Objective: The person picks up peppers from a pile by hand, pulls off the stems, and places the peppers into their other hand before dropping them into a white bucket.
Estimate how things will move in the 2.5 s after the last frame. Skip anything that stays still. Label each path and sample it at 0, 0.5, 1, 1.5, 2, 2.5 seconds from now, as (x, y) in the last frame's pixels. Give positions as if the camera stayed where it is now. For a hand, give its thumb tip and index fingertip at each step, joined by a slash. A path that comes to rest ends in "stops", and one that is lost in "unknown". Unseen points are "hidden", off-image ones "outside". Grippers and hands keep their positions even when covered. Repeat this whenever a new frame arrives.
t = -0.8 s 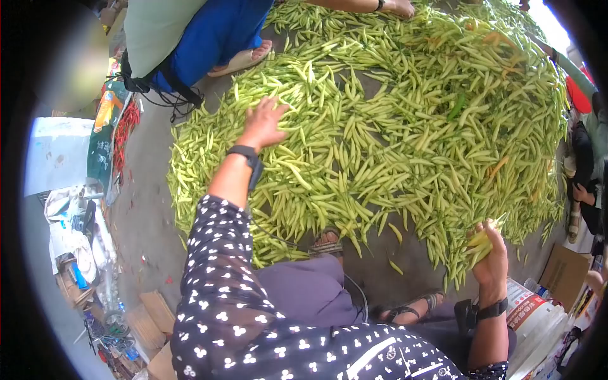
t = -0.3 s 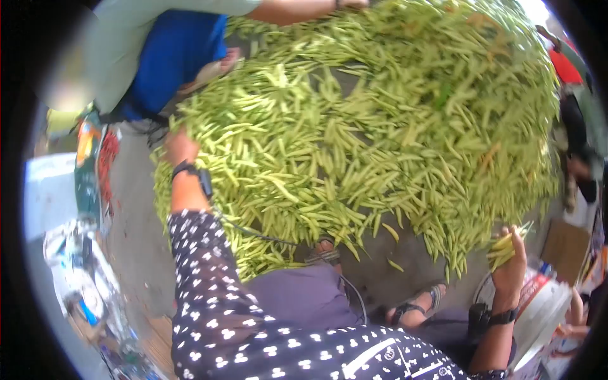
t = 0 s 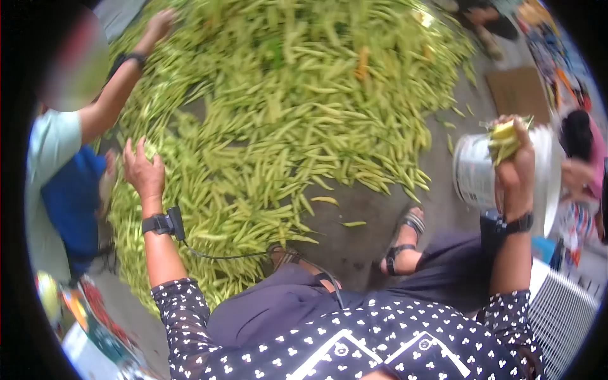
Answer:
handful of green peppers: (504, 139) (556, 181) (547, 187) hidden hidden hidden
left hand: (150, 157)/(141, 137) (352, 127)/(368, 121) (370, 183)/(386, 178) (394, 168)/(397, 167) (399, 152)/(395, 147) (383, 217)/(382, 215)
right hand: (516, 121)/(509, 118) (567, 173)/(564, 172) (561, 177)/(555, 174) (541, 146)/(537, 149) (541, 151)/(537, 149) (540, 153)/(542, 149)

